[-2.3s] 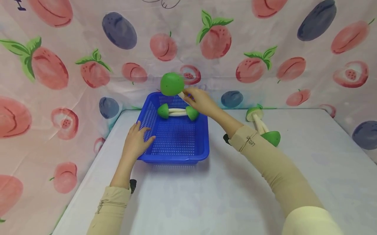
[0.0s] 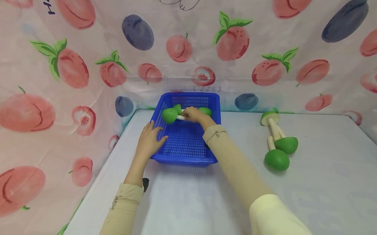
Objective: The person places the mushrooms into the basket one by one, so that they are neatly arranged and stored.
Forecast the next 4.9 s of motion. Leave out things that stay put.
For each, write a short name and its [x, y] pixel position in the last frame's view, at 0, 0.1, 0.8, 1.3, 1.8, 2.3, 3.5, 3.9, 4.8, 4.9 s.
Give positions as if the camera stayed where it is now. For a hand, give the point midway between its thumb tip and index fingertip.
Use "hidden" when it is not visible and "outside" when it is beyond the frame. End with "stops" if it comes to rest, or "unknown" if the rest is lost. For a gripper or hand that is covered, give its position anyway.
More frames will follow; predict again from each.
green-capped toy mushroom: [175, 117] [175, 117] [177, 122] [178, 123] [179, 123] stops
right hand: [181, 119] [183, 121] [187, 124] [188, 124] [184, 120] [181, 106] [161, 104] [170, 116] [228, 132] [232, 133]

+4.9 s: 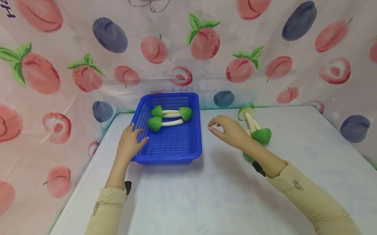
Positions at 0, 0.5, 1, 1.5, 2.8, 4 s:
green-capped toy mushroom: [247, 156] [247, 156] [247, 156] [253, 147] [248, 146] [242, 145]
right hand: [209, 128] [228, 134] [241, 138] [249, 143] [249, 149] [243, 150]

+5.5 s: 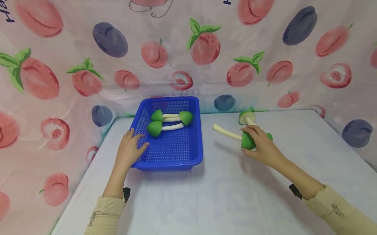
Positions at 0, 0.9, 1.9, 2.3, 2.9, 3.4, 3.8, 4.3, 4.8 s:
green-capped toy mushroom: [241, 138] [235, 127] [198, 120] [184, 122] [176, 127] [174, 126] [176, 129] [175, 134] [176, 133]
right hand: [243, 139] [236, 128] [201, 119] [189, 120] [179, 124] [175, 123] [179, 124] stops

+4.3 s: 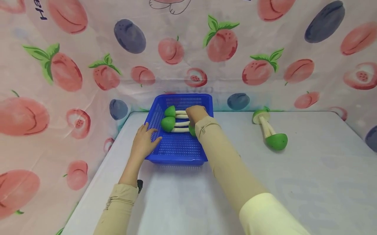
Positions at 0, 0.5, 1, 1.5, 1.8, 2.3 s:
right hand: [193, 121] [192, 121] [190, 117] [189, 115] [196, 115] [210, 123]

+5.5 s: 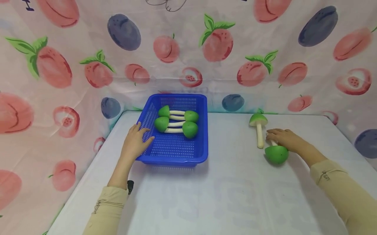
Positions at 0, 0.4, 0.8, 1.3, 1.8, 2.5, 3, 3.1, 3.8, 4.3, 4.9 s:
green-capped toy mushroom: [276, 151] [275, 150] [272, 141] [257, 132] [250, 113] [245, 98] [239, 87] [235, 86] [193, 92] [168, 89] [155, 104]
right hand: [273, 142] [270, 135] [275, 131] [269, 133] [263, 124] [252, 115] [237, 109] [233, 108] [204, 108] [181, 104] [167, 117]

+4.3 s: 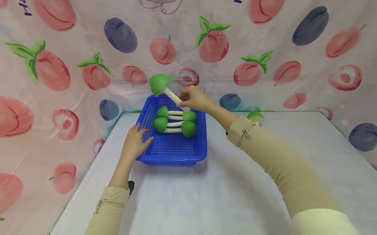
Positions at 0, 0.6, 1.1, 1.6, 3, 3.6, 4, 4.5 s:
green-capped toy mushroom: [166, 89] [153, 105] [155, 120] [157, 127] [164, 136] stops
right hand: [178, 104] [165, 118] [169, 128] [171, 133] [174, 138] [168, 136] [164, 128] [162, 123]

